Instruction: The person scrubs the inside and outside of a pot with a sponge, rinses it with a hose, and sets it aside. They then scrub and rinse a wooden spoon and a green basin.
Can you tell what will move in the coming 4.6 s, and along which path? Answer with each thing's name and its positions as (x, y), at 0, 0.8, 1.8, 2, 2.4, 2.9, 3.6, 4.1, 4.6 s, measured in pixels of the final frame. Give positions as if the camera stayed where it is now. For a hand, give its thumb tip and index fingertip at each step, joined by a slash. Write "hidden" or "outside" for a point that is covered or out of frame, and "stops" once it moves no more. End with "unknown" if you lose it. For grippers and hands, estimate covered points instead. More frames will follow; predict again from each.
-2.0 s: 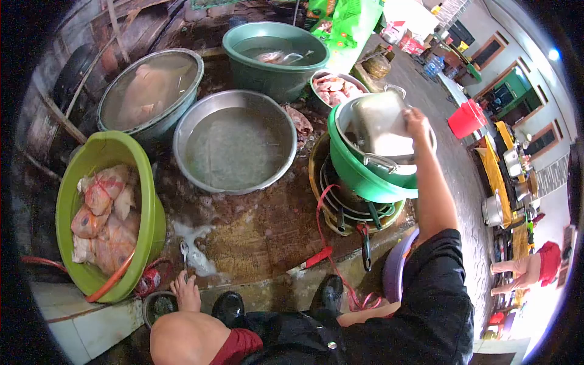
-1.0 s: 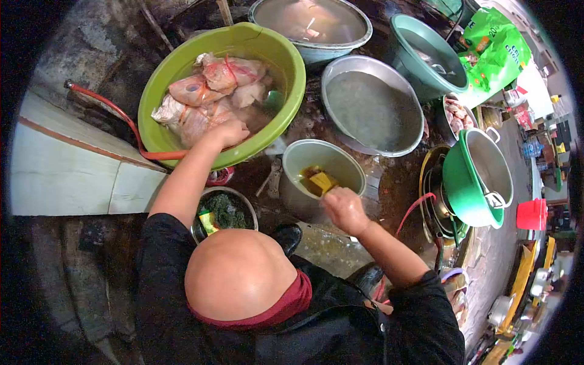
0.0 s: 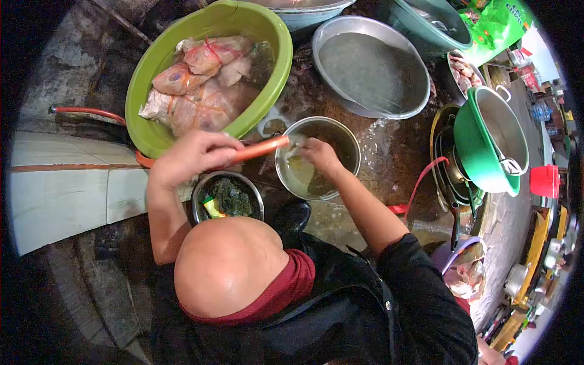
metal pot: (318, 159) (317, 158) (357, 161) (362, 158) (362, 162) (358, 163) stops
yellow sponge: (316, 146) (310, 143) hidden hidden (364, 167) (382, 152) hidden hidden hidden
orange hose: (251, 151) (194, 137) stops
left hand: (233, 157)/(238, 153) (280, 156)/(277, 139) (350, 145)/(371, 132) (360, 143)/(379, 132) (374, 150)/(392, 140) (374, 149)/(393, 139) (375, 141)/(391, 128) (376, 147)/(390, 134) (382, 152)/(392, 136)
right hand: (302, 152)/(301, 139) (311, 149)/(310, 141) (343, 138)/(339, 139) (328, 165)/(325, 163) (343, 176)/(345, 171) (375, 172)/(371, 163) (349, 164)/(347, 160) (346, 140)/(351, 133) (365, 129)/(359, 122)

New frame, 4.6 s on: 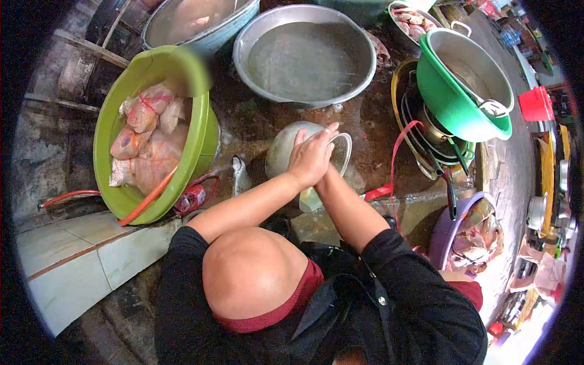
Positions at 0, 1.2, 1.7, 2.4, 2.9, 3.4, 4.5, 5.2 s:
metal pot: (307, 162) (308, 162) (305, 163) (308, 164) (310, 165) (311, 165) (300, 178) (297, 168)
yellow sponge: hidden hidden (295, 191) hidden hidden (329, 176) (313, 136) (325, 131)
left hand: (329, 147)/(335, 126) (316, 136)/(319, 120) (306, 135)/(309, 119) (310, 144)/(314, 125) (316, 150)/(321, 131) (299, 142)/(307, 128) (279, 165)/(277, 169) (276, 154)/(276, 154)
right hand: (311, 125)/(304, 120) (305, 137)/(294, 134) (295, 194)/(289, 187) (282, 150)/(282, 142) (283, 171)/(280, 163) (326, 184)/(327, 171) (309, 135)/(313, 137) (321, 133)/(324, 132)

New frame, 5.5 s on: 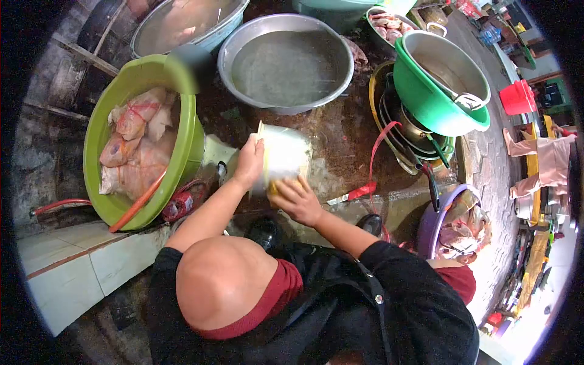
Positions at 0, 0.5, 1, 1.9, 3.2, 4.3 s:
metal pot: (283, 160) (276, 178) (250, 162) (264, 171) (268, 175) (274, 158)
yellow sponge: (275, 188) (293, 142) (299, 170) (271, 189) (265, 193) (297, 200)
left hand: (262, 139)/(261, 137) (252, 174)/(254, 172) (202, 165)/(210, 157) (220, 172)/(234, 167) (221, 173)/(230, 169) (224, 152)/(225, 156)
right hand: (285, 201)/(276, 189) (291, 140)/(284, 145) (295, 171)/(291, 170) (279, 199)/(270, 181) (271, 195)/(259, 184) (292, 184)/(282, 190)

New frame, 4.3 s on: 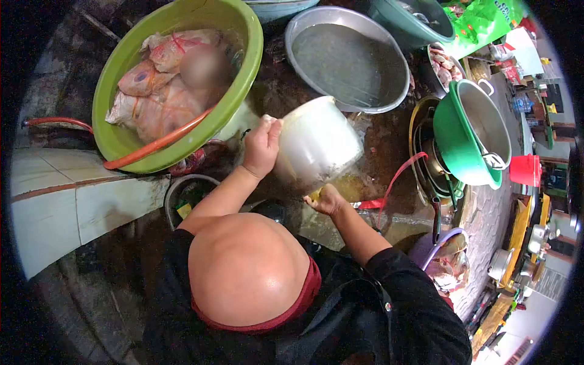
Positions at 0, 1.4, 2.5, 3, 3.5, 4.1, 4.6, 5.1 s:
metal pot: (316, 146) (304, 140) (304, 140) (304, 140) (304, 140) (304, 140) (301, 143) (272, 148)
yellow sponge: (315, 193) (324, 214) stops
orange hose: (161, 143) (193, 145) (115, 177) (116, 168) (126, 165) (133, 155) (142, 152) (128, 165)
metal spoon: hidden hidden hidden (236, 163) (268, 161) (280, 134) (293, 150) (308, 170)
left hand: (280, 123)/(277, 127) (176, 169)/(186, 144) (189, 177)/(182, 171) (187, 174)/(187, 164) (210, 169)/(213, 153) (231, 143)/(234, 131) (245, 137)/(244, 128) (217, 173)/(225, 159)
right hand: (316, 177)/(303, 178) (300, 192)/(302, 185) (242, 133)/(246, 124) (254, 120)/(253, 122) (263, 119)/(265, 100) (295, 88)/(296, 83) (263, 164)/(274, 154) (306, 132)/(304, 124)

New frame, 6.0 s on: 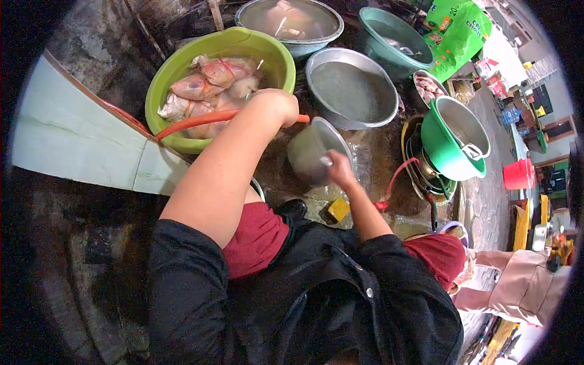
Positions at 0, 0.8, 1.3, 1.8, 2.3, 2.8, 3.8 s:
metal pot: (318, 151) (319, 163) (318, 167) (321, 164) (327, 161) (322, 150) (333, 158)
orange hose: (214, 117) (224, 122) (230, 133) (236, 138) (231, 138) (221, 129) (215, 127)
metal spoon: hidden (311, 164) hidden hidden hidden (333, 172) hidden
left hand: (282, 121)/(283, 117) (292, 136)/(291, 132) (320, 157)/(318, 154) (319, 159)/(320, 154) (308, 157)/(307, 151) (305, 143)/(299, 136) (297, 135)/(291, 130)
right hand: (324, 160)/(326, 156) (305, 140)/(300, 136) (340, 173)/(344, 177) (333, 165)/(333, 165) (294, 179)/(296, 178) (326, 149)/(325, 143) (305, 177)/(309, 172)

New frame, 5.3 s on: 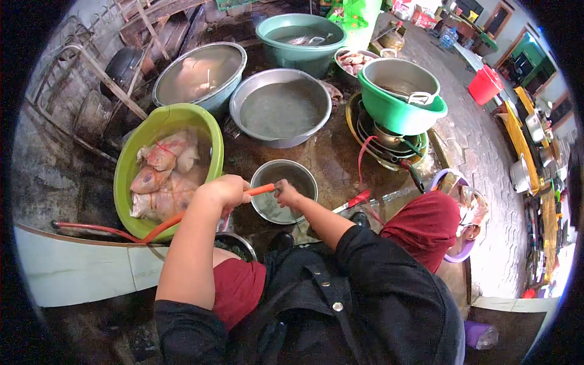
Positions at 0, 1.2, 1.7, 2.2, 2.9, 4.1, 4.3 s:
metal pot: (284, 191) (285, 175) (466, 118) (514, 311) outside hidden hidden
orange hose: (255, 191) (229, 158) (239, 159) (259, 175) hidden (243, 143) (226, 147)
metal spoon: hidden (317, 211) (436, 185) (481, 324) hidden hidden hidden
left hand: (249, 198)/(248, 197) (222, 170)/(220, 170) (232, 162)/(230, 164) (267, 174)/(260, 175) (289, 216)/(285, 207) (240, 158)/(235, 150) (219, 164)/(227, 144)
right hand: (275, 196)/(275, 186) (314, 161)/(302, 162) (484, 118)/(475, 105) (519, 302)/(524, 300) outside (445, 331)/(454, 324) (461, 290)/(467, 280)

